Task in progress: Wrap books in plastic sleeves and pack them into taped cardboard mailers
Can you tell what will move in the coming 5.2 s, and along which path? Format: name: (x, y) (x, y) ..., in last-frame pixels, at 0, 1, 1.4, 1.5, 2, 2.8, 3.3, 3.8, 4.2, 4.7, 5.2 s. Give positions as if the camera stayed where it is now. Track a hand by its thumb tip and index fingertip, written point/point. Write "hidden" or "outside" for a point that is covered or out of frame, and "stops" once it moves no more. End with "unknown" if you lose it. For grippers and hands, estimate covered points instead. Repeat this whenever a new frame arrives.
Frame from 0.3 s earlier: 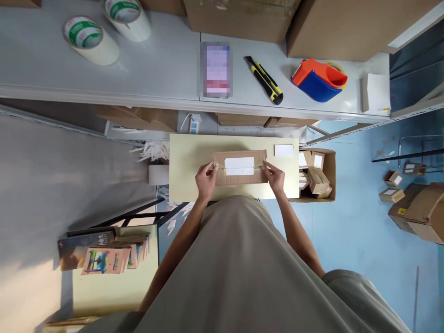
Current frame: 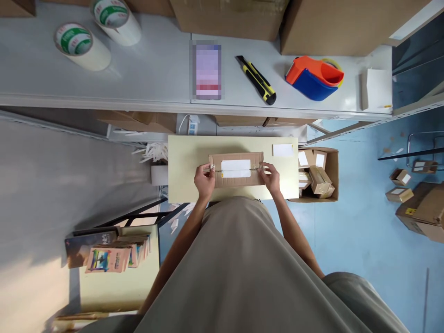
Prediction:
orange and blue tape dispenser: (314, 78) (312, 83) (261, 161) (257, 164) (226, 178) (201, 178) (200, 177) (196, 177) (193, 182) (187, 186) (183, 187)
left hand: (212, 168)/(210, 166) (278, 130)/(282, 131) (245, 175)/(248, 177) (239, 177)/(242, 178) (192, 184)/(196, 187) (164, 179)/(168, 183) (156, 174)/(163, 175) (152, 173)/(157, 178) (152, 178)/(156, 181) (147, 179)/(154, 183) (146, 184)/(151, 183)
right hand: (260, 168)/(260, 165) (302, 98)/(307, 96) (256, 174)/(261, 164) (251, 177)/(256, 167) (221, 193)/(230, 179) (194, 191)/(208, 179) (190, 190)/(207, 176) (188, 190)/(205, 177) (184, 196)/(202, 180) (177, 201)/(197, 183) (173, 203)/(193, 186)

